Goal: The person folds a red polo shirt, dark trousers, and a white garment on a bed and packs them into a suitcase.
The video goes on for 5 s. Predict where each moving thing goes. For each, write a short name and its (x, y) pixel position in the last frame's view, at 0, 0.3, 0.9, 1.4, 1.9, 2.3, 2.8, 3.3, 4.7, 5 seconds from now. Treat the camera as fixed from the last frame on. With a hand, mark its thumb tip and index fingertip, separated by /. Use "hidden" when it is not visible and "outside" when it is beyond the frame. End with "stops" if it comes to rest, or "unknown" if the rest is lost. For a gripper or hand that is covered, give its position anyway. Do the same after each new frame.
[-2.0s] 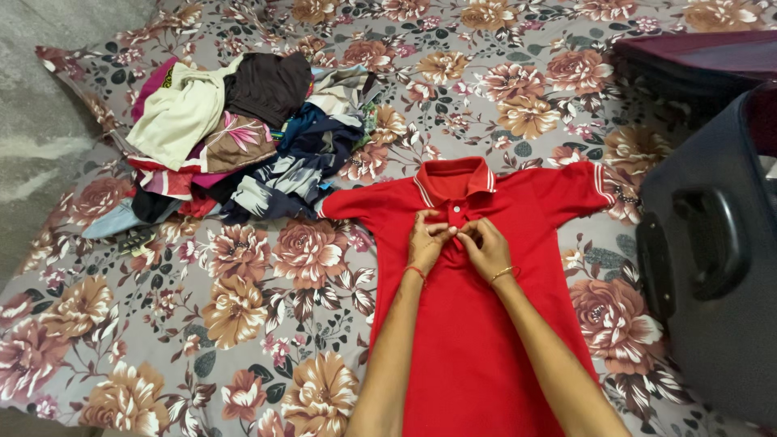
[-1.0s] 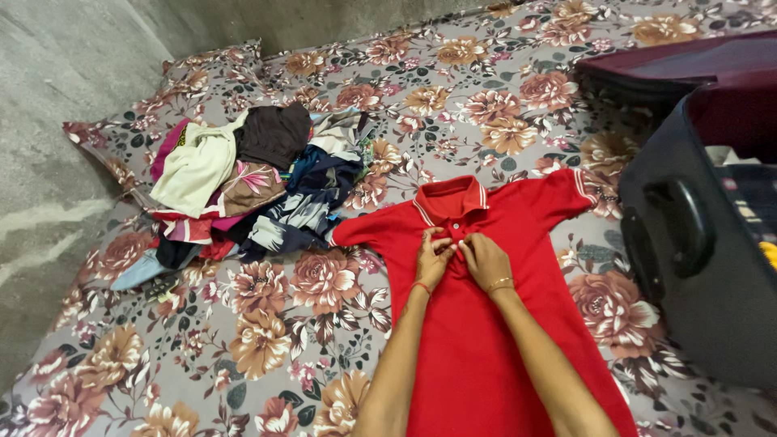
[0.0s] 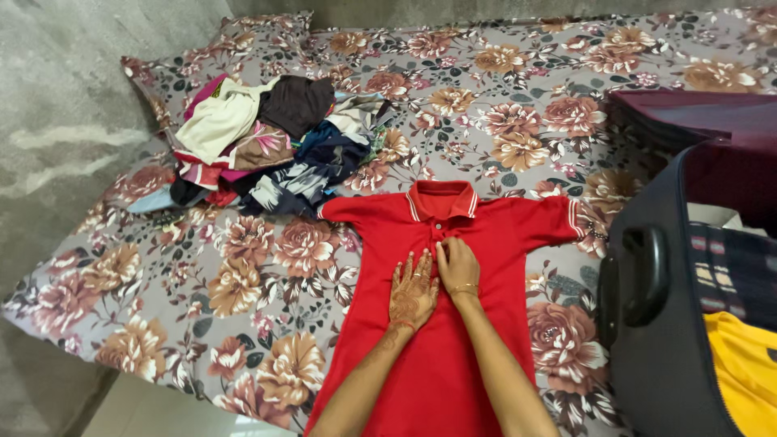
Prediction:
red polo shirt: (435, 328) (435, 328) (435, 328) (435, 328) (435, 328) (435, 328) (432, 317) (441, 277) (435, 244) (425, 273)
left hand: (436, 281)/(427, 254) (434, 280)/(425, 253) (437, 279)/(429, 250) (430, 277)/(421, 251) (470, 233)/(465, 211) (508, 226)/(508, 190) (479, 174)/(484, 171) (313, 153)/(306, 138) (290, 291)/(290, 280) (274, 320)/(274, 308)
right hand: (438, 244)/(445, 246) (440, 249)/(444, 245) (442, 279)/(450, 253) (492, 331)/(533, 319) (497, 338)/(531, 329) (502, 345)/(528, 335) (496, 395)/(509, 378) (584, 305)/(591, 292) (541, 341)/(526, 325) (526, 381)/(512, 364)

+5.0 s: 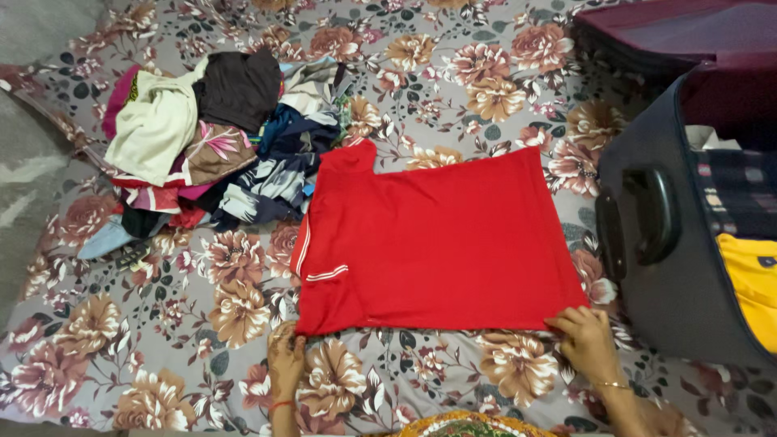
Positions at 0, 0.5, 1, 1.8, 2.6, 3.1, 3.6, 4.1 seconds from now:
left hand: (300, 336)/(295, 325) (327, 189)/(314, 182) (325, 161)/(312, 161) (427, 225)/(409, 203) (396, 316)/(382, 282) (322, 300)/(311, 295) (343, 332)/(338, 319) (327, 313)/(317, 295)
right hand: (566, 334)/(550, 322) (528, 179)/(524, 162) (517, 147)/(524, 141) (485, 224)/(501, 197) (546, 333)/(537, 295) (502, 314)/(498, 289) (358, 322)/(323, 287) (341, 291)/(342, 276)

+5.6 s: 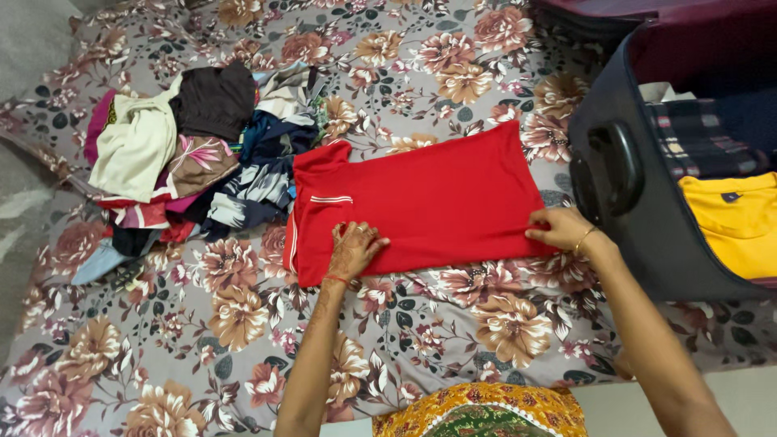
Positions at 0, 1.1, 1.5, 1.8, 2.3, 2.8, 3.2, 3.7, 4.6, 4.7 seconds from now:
red polo shirt: (419, 204) (417, 200) (422, 202) (434, 237) (439, 258) (439, 258) (439, 258) (433, 265) stops
left hand: (384, 242)/(375, 230) (333, 277)/(349, 246) (330, 275)/(348, 248) (330, 326)/(352, 291) (353, 281)/(339, 254) (362, 257)/(337, 237) (358, 251)/(332, 232) (361, 255)/(331, 236) (317, 287)/(279, 274) (317, 293)/(280, 273)
right hand: (530, 235)/(533, 224) (540, 242)/(508, 220) (552, 239)/(515, 219) (573, 270)/(537, 253) (510, 295)/(494, 258) (468, 298)/(466, 260) (374, 200)/(383, 181) (330, 192)/(340, 190) (469, 226)/(445, 201) (501, 208)/(480, 184)

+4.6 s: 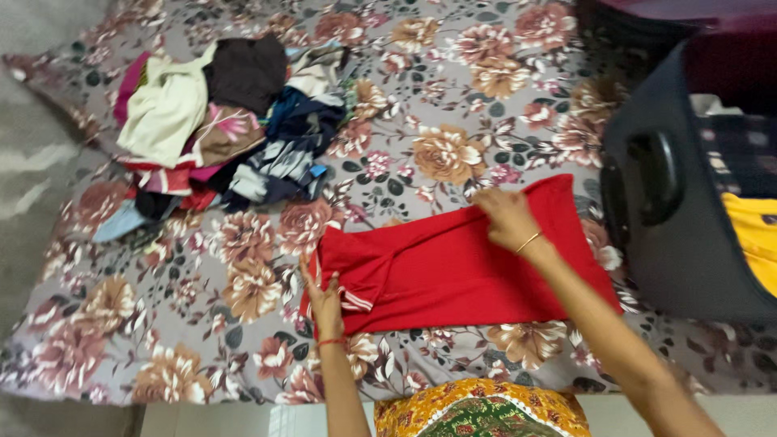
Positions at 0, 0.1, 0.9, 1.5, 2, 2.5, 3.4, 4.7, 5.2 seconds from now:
red polo shirt: (459, 267) (454, 265) (464, 277) (469, 275) (464, 275) (457, 271) (409, 277) (403, 277) (461, 273)
left hand: (337, 275)/(300, 259) (336, 281)/(301, 258) (329, 312)/(322, 276) (346, 245)/(334, 226) (344, 242)/(332, 239) (384, 244)/(373, 231) (390, 277)/(402, 263) (399, 281)/(411, 264) (488, 245)/(504, 234)
right hand: (497, 228)/(475, 200) (531, 212)/(512, 186) (583, 243)/(571, 235) (566, 226)/(559, 205) (570, 218)/(578, 210) (569, 231)/(589, 228) (424, 258)/(436, 247) (428, 254)/(435, 244) (581, 222)/(588, 214)

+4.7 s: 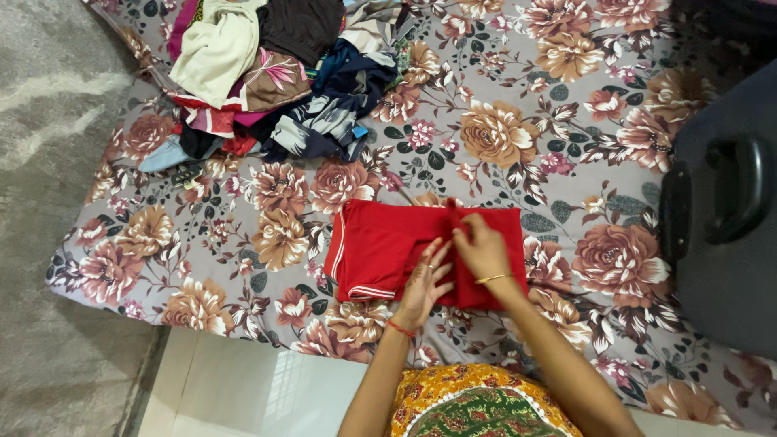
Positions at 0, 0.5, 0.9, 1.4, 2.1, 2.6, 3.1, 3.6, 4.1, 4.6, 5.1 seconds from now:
red polo shirt: (427, 252) (489, 257) (447, 254) (443, 255) (443, 255) (443, 255) (443, 255) (444, 255) (400, 250) (392, 251) (387, 244)
left hand: (424, 256)/(438, 240) (524, 233)/(543, 223) (473, 229)/(493, 219) (492, 256)/(498, 222) (526, 262)/(529, 236) (521, 269)/(524, 242) (520, 272)/(522, 246) (545, 223)/(561, 221) (395, 201)/(409, 191) (357, 216)/(360, 199) (338, 217)/(339, 192)
right hand: (458, 233)/(467, 224) (632, 223)/(643, 215) (519, 234)/(530, 225) (555, 258)/(566, 242) (539, 282)/(549, 244) (540, 281)/(550, 247) (539, 279)/(546, 250) (531, 285)/(535, 250) (414, 278)/(406, 238) (349, 287)/(346, 251) (358, 289)/(343, 262)

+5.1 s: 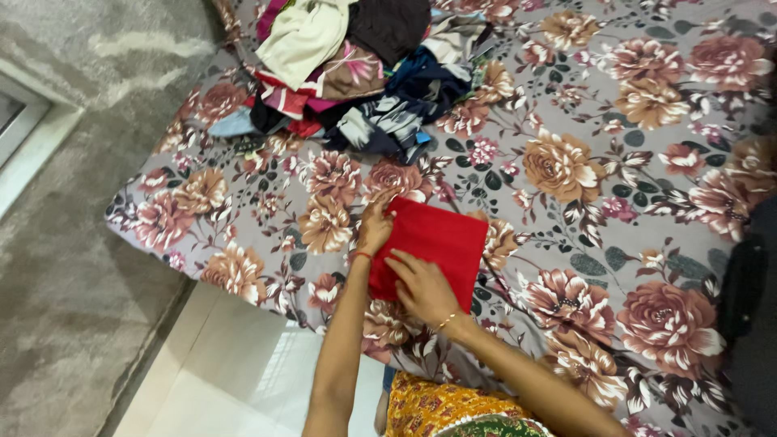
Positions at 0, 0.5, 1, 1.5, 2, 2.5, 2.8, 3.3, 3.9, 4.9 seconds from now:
red polo shirt: (431, 252) (430, 257) (427, 262) (426, 261) (578, 183) (568, 261) (565, 264) (555, 264) (559, 260) (557, 258)
left hand: (390, 213)/(398, 190) (403, 237)/(408, 219) (417, 249)/(411, 222) (420, 250)/(415, 223) (499, 179)/(522, 170) (485, 230)/(492, 221) (542, 218)/(531, 198) (587, 210)/(569, 201) (589, 214)/(574, 210) (506, 226)/(498, 216)
right hand: (398, 288)/(390, 258) (386, 329)/(381, 294) (458, 267)/(487, 247) (448, 261)/(464, 239) (587, 186)/(561, 149) (550, 318)/(539, 287) (620, 255)/(631, 246) (601, 247)/(614, 242) (616, 246)/(636, 223) (562, 260)/(580, 233)

